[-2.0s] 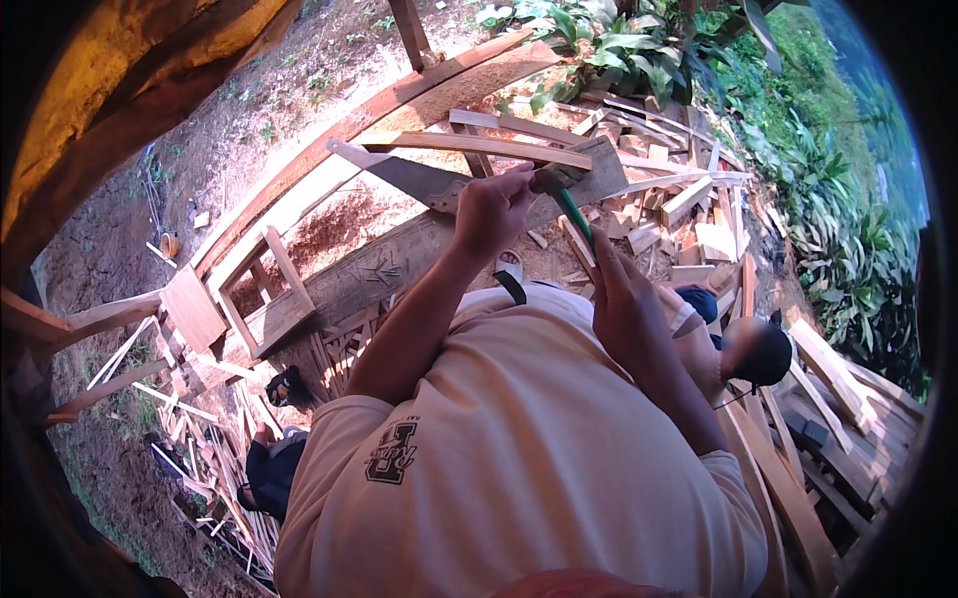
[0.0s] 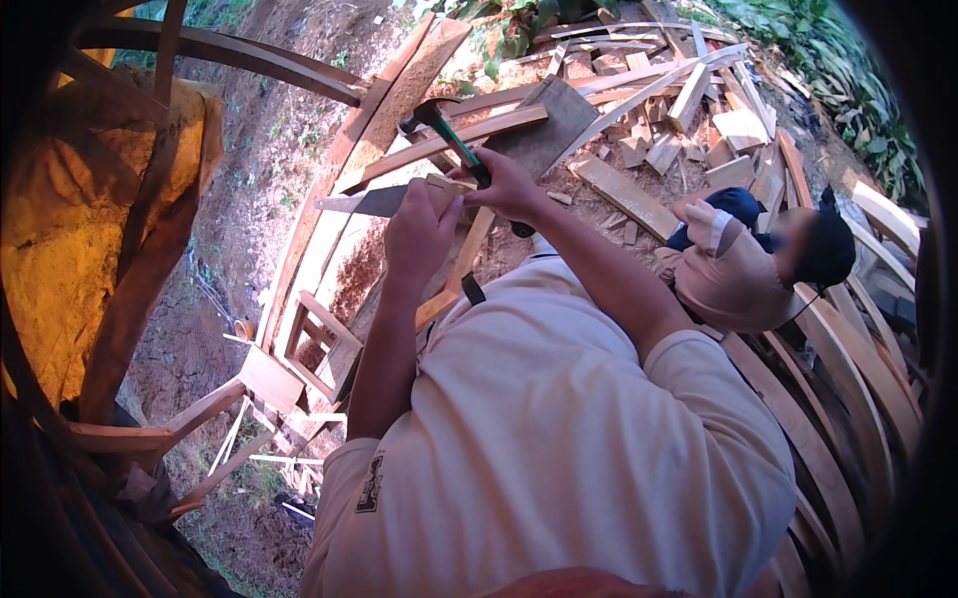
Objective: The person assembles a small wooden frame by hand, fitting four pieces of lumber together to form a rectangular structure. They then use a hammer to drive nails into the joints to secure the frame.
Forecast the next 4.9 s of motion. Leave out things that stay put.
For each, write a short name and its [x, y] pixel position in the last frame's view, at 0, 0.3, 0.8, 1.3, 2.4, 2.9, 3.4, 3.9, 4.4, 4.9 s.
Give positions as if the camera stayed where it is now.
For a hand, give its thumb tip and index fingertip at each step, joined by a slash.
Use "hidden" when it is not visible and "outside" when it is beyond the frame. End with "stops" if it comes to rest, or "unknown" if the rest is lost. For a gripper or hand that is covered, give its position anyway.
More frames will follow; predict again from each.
claw hammer with green handle: [465, 155] [463, 160] [459, 160] [457, 158] [460, 159] [459, 164] [514, 145] [561, 159] [510, 185] [497, 200]
small rectangular wooden frame: [457, 247] [454, 250] [451, 250] [449, 252] [453, 249] [458, 251] [458, 239] [418, 258] [422, 276] [423, 282]
left hand: [459, 200]/[427, 195] [455, 204]/[427, 196] [451, 208]/[421, 191] [449, 206]/[420, 197] [452, 209]/[419, 198] [451, 205]/[415, 195] [461, 198]/[428, 199] [464, 189]/[435, 192] [472, 191]/[447, 190] [470, 188]/[444, 183]
right hand: [460, 202]/[459, 163] [457, 203]/[453, 166] [454, 207]/[450, 167] [452, 206]/[451, 169] [457, 206]/[451, 169] [451, 208]/[452, 174] [520, 189]/[520, 179] [575, 228]/[570, 205] [556, 247]/[540, 202] [567, 252]/[541, 205]

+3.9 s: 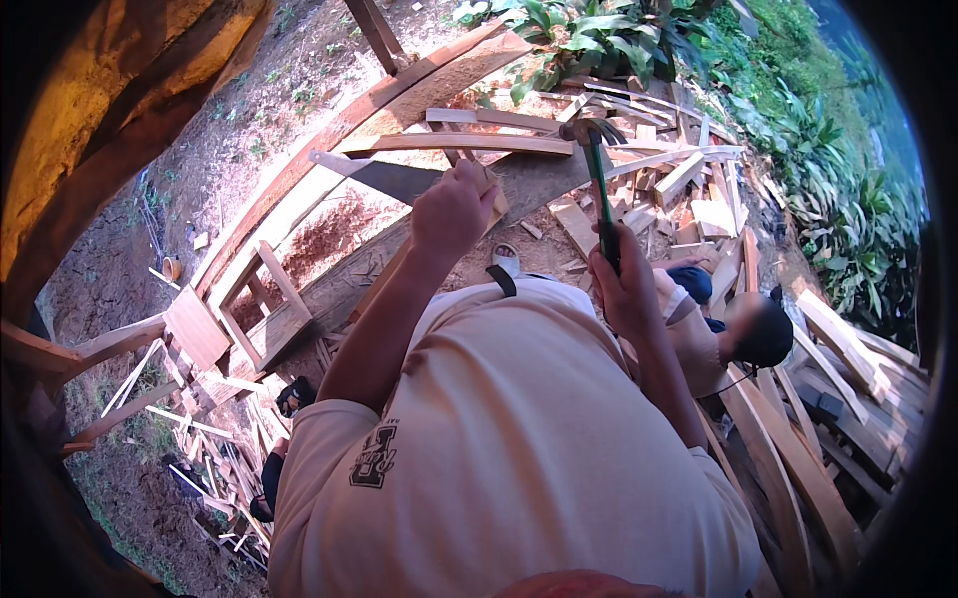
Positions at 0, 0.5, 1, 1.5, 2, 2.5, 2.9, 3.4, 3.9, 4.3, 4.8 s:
claw hammer with green handle: [602, 194] [572, 200] [552, 208] [577, 186] [606, 198] [560, 208] [566, 204] [637, 185] [540, 219] [568, 202] [644, 188]
small rectangular wooden frame: [427, 239] [422, 259] stops
right hand: [594, 257]/[593, 236] [594, 267]/[594, 224] [600, 274]/[594, 226] [613, 268]/[614, 216] [611, 278]/[613, 228] [604, 278]/[603, 230] [607, 276]/[606, 230] [621, 276]/[633, 224] [586, 279]/[586, 235] [598, 279]/[595, 254] [618, 273]/[622, 273]

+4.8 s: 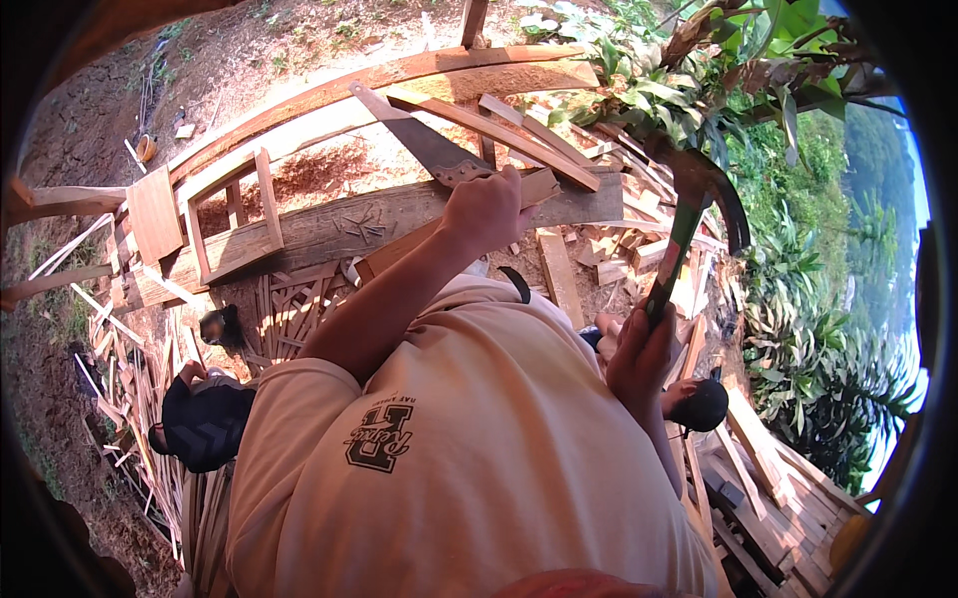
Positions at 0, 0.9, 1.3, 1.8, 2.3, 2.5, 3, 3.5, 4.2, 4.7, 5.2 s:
claw hammer with green handle: [677, 248] [604, 243] [599, 242] [648, 229] [764, 244] [590, 241] [610, 234] [577, 258] [580, 198] [552, 158] [565, 154]
small rectangular wooden frame: [439, 230] [442, 232] [441, 232] [440, 232] [437, 234] [441, 232] [443, 231] [437, 231] [470, 222] [503, 211] [458, 250]
left hand: [531, 210]/[502, 190] [505, 203]/[501, 192] [506, 200]/[502, 189] [504, 202]/[499, 193] [504, 202]/[498, 193] [510, 198]/[504, 189] [503, 201]/[496, 190] [505, 200]/[498, 189] [538, 210]/[518, 188] [538, 214]/[515, 184] [325, 231]/[319, 229]
right hand: [630, 309]/[631, 309] [621, 310]/[626, 319] [619, 307]/[626, 314] [640, 298]/[638, 311] [681, 306]/[666, 317] [604, 300]/[612, 309] [612, 295]/[620, 305] [593, 302]/[604, 316] [541, 237]/[556, 239] [508, 212]/[520, 188] [534, 215]/[539, 196]

